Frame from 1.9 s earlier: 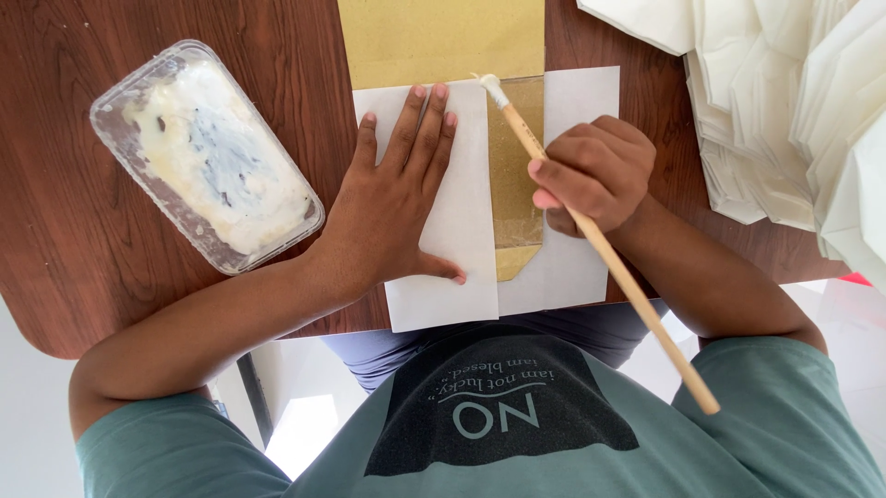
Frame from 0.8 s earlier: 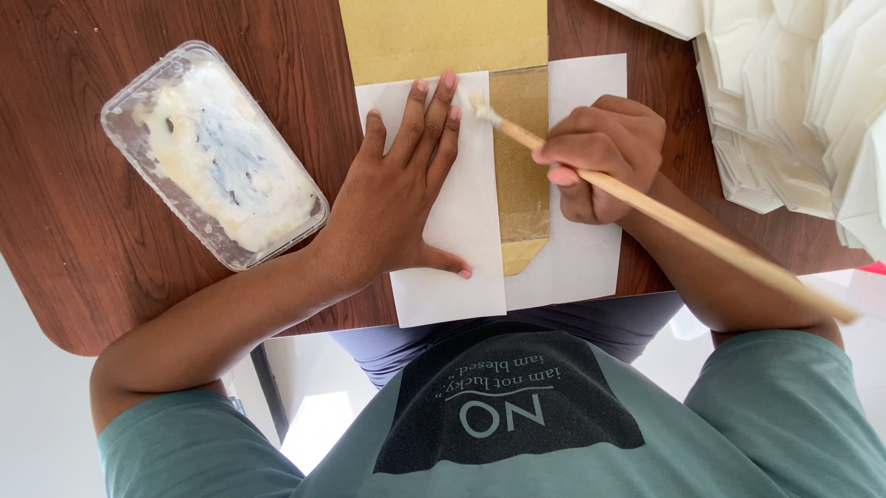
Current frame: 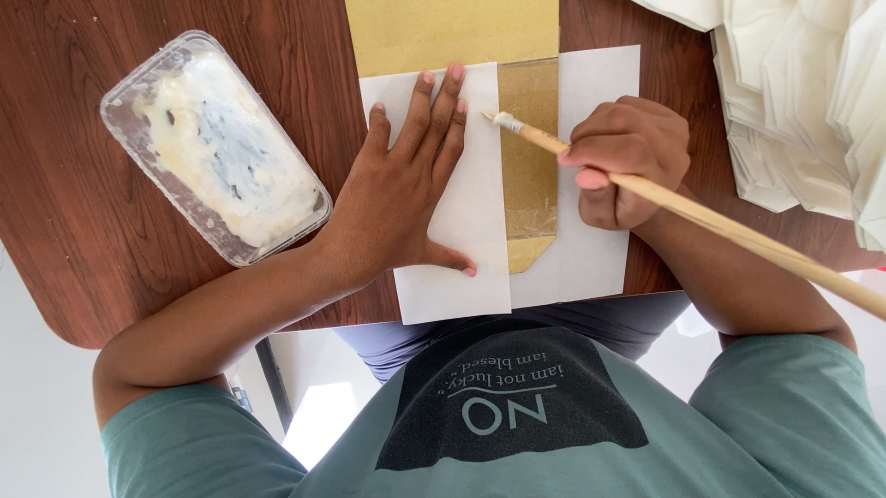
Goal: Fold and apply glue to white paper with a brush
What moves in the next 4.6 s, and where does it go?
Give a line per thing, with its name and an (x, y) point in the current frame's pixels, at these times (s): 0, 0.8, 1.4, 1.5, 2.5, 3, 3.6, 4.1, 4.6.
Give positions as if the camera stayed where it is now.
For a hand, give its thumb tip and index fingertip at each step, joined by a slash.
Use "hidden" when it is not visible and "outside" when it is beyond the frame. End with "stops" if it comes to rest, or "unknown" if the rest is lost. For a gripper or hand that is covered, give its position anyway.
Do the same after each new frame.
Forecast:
wooden glue brush: (688, 210) (679, 256) (621, 95) (632, 125) (659, 277) (650, 129) (641, 132) (671, 295) (605, 110)
right hand: (585, 177)/(569, 163) (592, 229)/(580, 200) (573, 118)/(561, 138) (587, 140)/(572, 145) (551, 229)/(546, 204) (587, 142)/(570, 136) (569, 180)/(547, 199) (571, 238)/(564, 217) (581, 120)/(562, 145)

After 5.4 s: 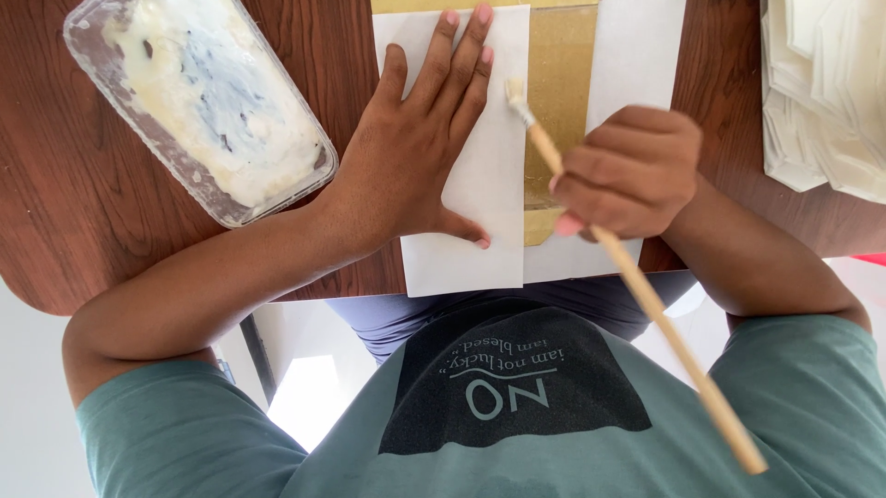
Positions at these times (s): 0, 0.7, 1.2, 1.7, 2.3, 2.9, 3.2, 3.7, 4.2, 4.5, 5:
wooden glue brush: (634, 277) (694, 306) (698, 129) (669, 105) (689, 179) (356, 240) (318, 204) (339, 137) (360, 27) (494, 98) (591, 266)
clear plastic glue container: (202, 102) (202, 102) (202, 102) (202, 102) (176, 80) (216, 129) (217, 124) (215, 126) (234, 111) (127, 70) (129, 38)
left hand: (485, 243)/(487, 47) (487, 248)/(487, 51) (484, 246)/(482, 48) (454, 209)/(381, 1) (236, 174)/(31, 64) (275, 249)/(97, 124) (274, 246)/(101, 117) (260, 240)/(126, 118) (289, 218)/(123, 106) (285, 199)/(203, 134) (392, 132)/(383, 66)
right hand: (557, 226)/(555, 194) (595, 229)/(586, 197) (596, 183)/(585, 194) (698, 104)/(647, 80) (646, 138)/(666, 117) (284, 204)/(279, 194) (234, 181)/(235, 170) (257, 137)/(280, 124) outside/(371, 9) (529, 73)/(511, 72) (507, 212)/(507, 184)

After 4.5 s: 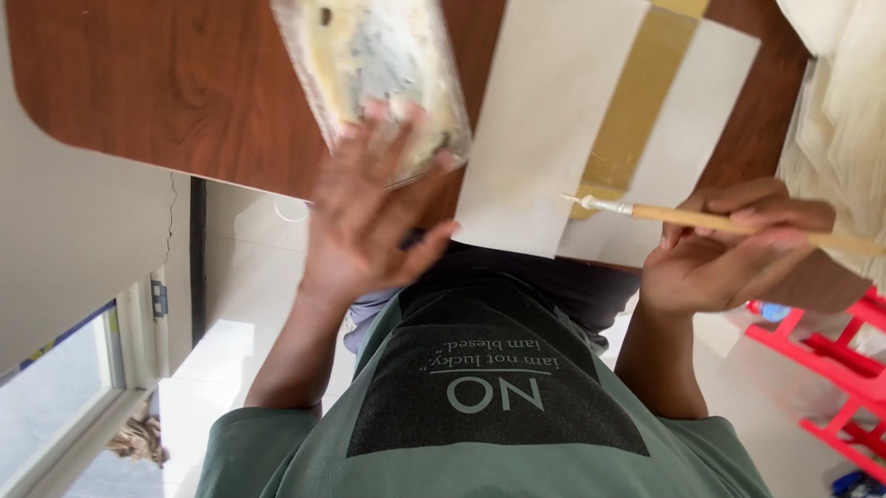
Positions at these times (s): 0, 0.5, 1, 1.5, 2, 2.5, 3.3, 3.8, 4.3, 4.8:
wooden glue brush: (725, 224) (708, 352) (726, 351) (725, 315) (710, 308) (734, 312) (772, 184) (717, 360) (730, 364) (740, 295)
clear plastic glue container: (374, 69) (411, 45) stops
left hand: (469, 224)/(443, 156) (546, 181)/(563, 127) (568, 221)/(570, 131) (571, 256)/(570, 127) (573, 253)/(571, 125) (571, 255)/(572, 123) (561, 180)/(576, 123) (562, 180)/(581, 121) stops
right hand: (786, 230)/(739, 207) (653, 291)/(644, 261) (663, 284)/(640, 257) (665, 245)/(645, 226) (649, 242)/(631, 225) (648, 253)/(629, 237) (717, 183)/(683, 187) (635, 292)/(623, 274) (655, 298)/(636, 273) (665, 275)/(636, 259)

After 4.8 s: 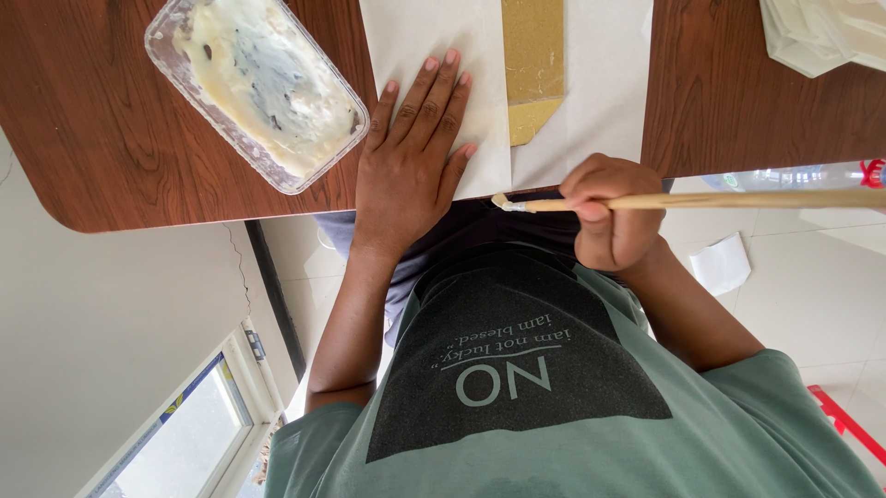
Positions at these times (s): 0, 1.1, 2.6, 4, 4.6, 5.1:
wooden glue brush: (688, 201) (633, 244) (341, 122) (277, 51) stops
clear plastic glue container: (257, 84) (257, 84) (316, 119) (270, 61) stops
white paper sheet: (498, 76) (498, 76) (498, 76) (534, 54) (545, 35) (527, 41)
left hand: (473, 141)/(466, 77) (472, 135)/(466, 71) (271, 174)/(280, 180) (503, 82)/(496, 25) (528, 82)/outside (539, 80)/outside
right hand: (592, 206)/(573, 198) (564, 195)/(558, 174) (378, 158)/(346, 93) outside/(687, 9) outside outside/(573, 14)

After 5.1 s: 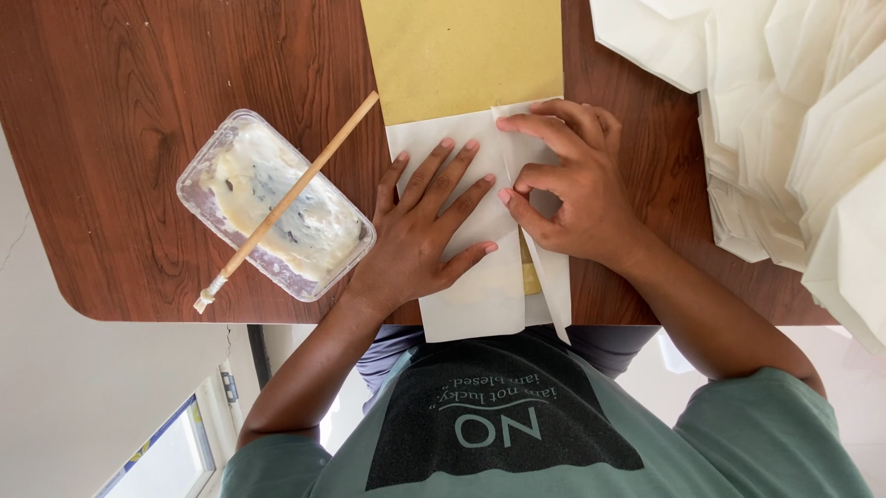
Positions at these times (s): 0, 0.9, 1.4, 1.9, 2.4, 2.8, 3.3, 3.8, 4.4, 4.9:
white paper sheet: (487, 225) (490, 228) (509, 211) (508, 198) (507, 198) (507, 195) (498, 219) (485, 209) stops
left hand: (498, 244)/(495, 182) (494, 236)/(496, 185) (526, 273)/(539, 226) (537, 280)/(565, 241) (533, 278)/(558, 245) (545, 269)/(563, 222) (478, 200)/(489, 150) (473, 191)/(496, 140) stops
right hand: (502, 189)/(527, 202) (508, 189)/(533, 210) (609, 187)/(622, 198) (616, 199)/(623, 214) (612, 202)/(627, 218) (626, 201)/(630, 221) (548, 221)/(571, 228) (508, 218)/(524, 224) (506, 219)/(517, 226) (505, 222)/(516, 228)

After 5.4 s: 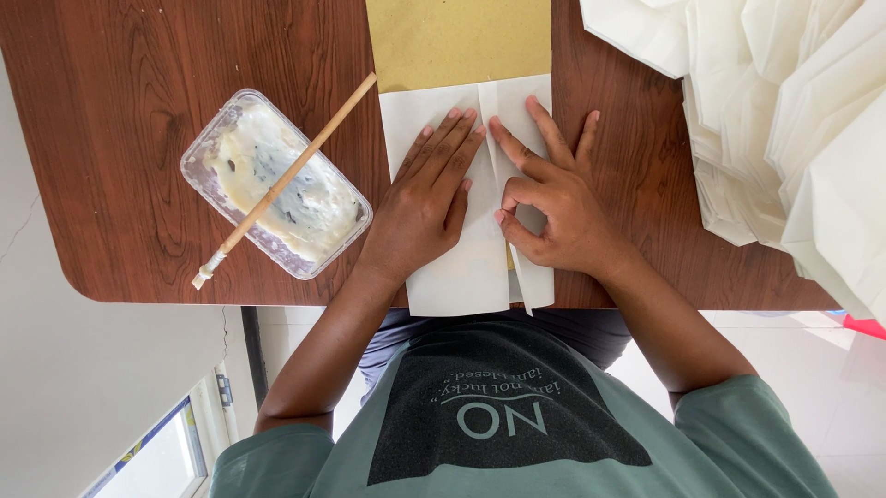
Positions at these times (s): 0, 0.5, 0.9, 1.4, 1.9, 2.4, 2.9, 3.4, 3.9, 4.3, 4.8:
white paper sheet: (475, 196) (479, 205) (480, 199) (484, 190) (485, 183) (482, 179) (485, 192) (479, 189) (456, 207) (449, 192) (444, 183)
left hand: (466, 177)/(485, 127) (470, 181)/(467, 131) (474, 177)/(455, 116) (482, 172)/(457, 107) (483, 167)/(458, 101) (481, 163)/(459, 96) (467, 159)/(459, 100) (487, 217)/(498, 150) (446, 282)/(438, 244) (400, 262)/(421, 233) (400, 257)/(422, 228)
right hand: (500, 210)/(510, 215) (519, 216)/(506, 197) (534, 172)/(538, 115) (517, 181)/(520, 116) (514, 195)/(510, 120) (509, 172)/(494, 124) (497, 283)/(499, 217) (535, 308)/(531, 288) (537, 283)/(538, 259) (532, 280)/(526, 259) (539, 267)/(531, 247)

